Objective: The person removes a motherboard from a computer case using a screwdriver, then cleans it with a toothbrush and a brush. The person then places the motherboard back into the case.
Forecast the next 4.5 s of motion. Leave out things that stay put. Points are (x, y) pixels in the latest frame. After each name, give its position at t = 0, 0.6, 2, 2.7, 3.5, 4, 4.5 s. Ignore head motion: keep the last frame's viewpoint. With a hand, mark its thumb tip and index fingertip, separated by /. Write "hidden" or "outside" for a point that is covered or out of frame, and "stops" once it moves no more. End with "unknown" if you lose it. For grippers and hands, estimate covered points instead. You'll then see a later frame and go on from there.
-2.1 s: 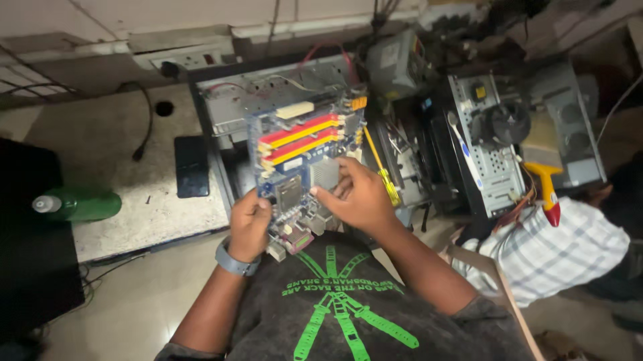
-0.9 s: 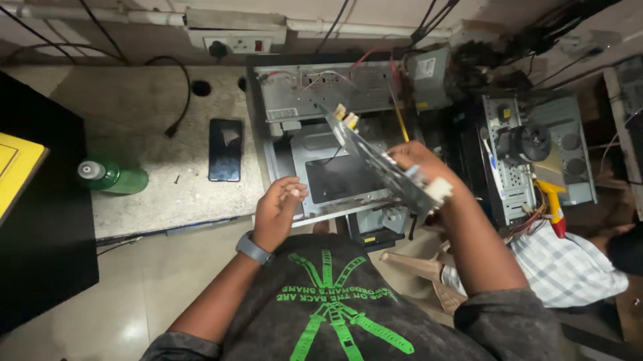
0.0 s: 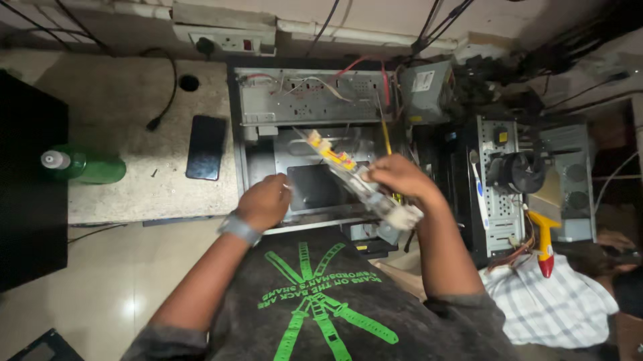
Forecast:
blue motherboard with red and yellow slots: (357, 180) (454, 229) (327, 193) (322, 177) (314, 170) stops
bundle of thin case wires: (327, 154) (338, 148) (320, 117) (323, 118) (323, 119) (328, 122) (324, 116)
left hand: (287, 190)/(286, 179) (323, 162)/(321, 156) (298, 115)/(296, 109) (304, 116)/(296, 115) (302, 113)/(305, 108) (301, 112)/(303, 104) (293, 117)/(291, 108)
right hand: (369, 175)/(371, 183) (461, 219)/(446, 213) (344, 184)/(351, 185) (329, 169)/(347, 156) (316, 163)/(337, 162) (313, 170)/(328, 165) (311, 171)/(325, 157)

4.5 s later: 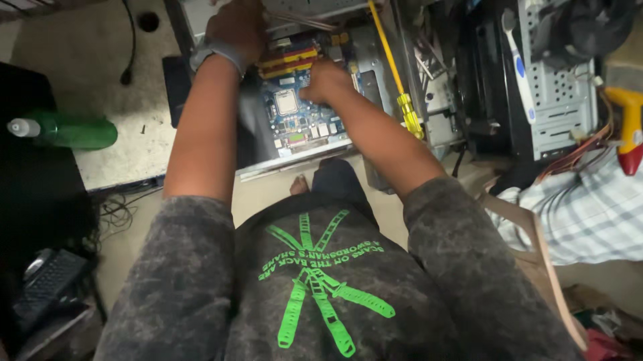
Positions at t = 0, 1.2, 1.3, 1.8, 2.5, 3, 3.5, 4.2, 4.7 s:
blue motherboard with red and yellow slots: (304, 95) (306, 102) (307, 101) (307, 102) (310, 103) (308, 103) (310, 106) stops
left hand: (259, 31)/(254, 19) (265, 16)/(261, 6) (265, 23)/(260, 10) (264, 16)/(260, 11) (270, 18)/(257, 1) (269, 15)/(257, 4) (267, 20)/(257, 3) (268, 16)/outside (267, 21)/(260, 12)
right hand: (302, 96)/(318, 77) (313, 109)/(323, 98) (312, 107)/(321, 89) (311, 109)/(320, 95) (301, 106)/(327, 95) (301, 106)/(327, 99) (303, 108)/(323, 100) (304, 106)/(324, 101) (306, 106)/(329, 100)

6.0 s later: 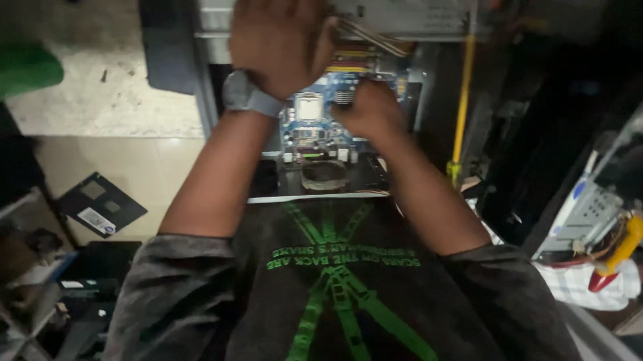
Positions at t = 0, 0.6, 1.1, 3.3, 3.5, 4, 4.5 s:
bundle of thin case wires: (370, 36) (367, 39) (369, 37) (371, 39) (372, 39) (346, 101) (327, 97)
left hand: (325, 26)/(316, 7) (337, 26)/outside (340, 24)/outside (331, 30)/(322, 4) (341, 27)/(330, 1) (327, 120)/(317, 110) (301, 146)/(295, 132)
right hand: (331, 111)/(357, 107) (328, 113)/(351, 99) (329, 107)/(355, 102) (326, 115)/(344, 103) (328, 114)/(354, 101) (334, 116)/(352, 98) (327, 118)/(360, 106)

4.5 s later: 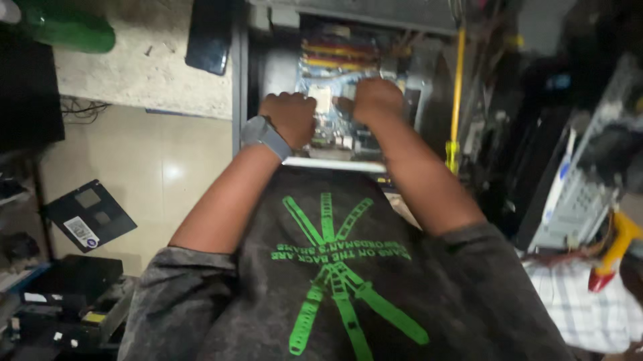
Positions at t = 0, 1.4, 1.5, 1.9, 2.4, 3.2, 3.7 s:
left hand: (310, 125)/(306, 114) (301, 125)/(301, 113) (298, 130)/(299, 117) (297, 130)/(294, 117) (298, 130)/(293, 118) (297, 131)/(290, 119) (297, 132)/(288, 120)
right hand: (335, 106)/(364, 102) (338, 100)/(355, 66) (339, 98)/(355, 66) (340, 97)/(356, 71) (338, 96)/(355, 75) (339, 100)/(356, 86) (338, 105)/(349, 102)

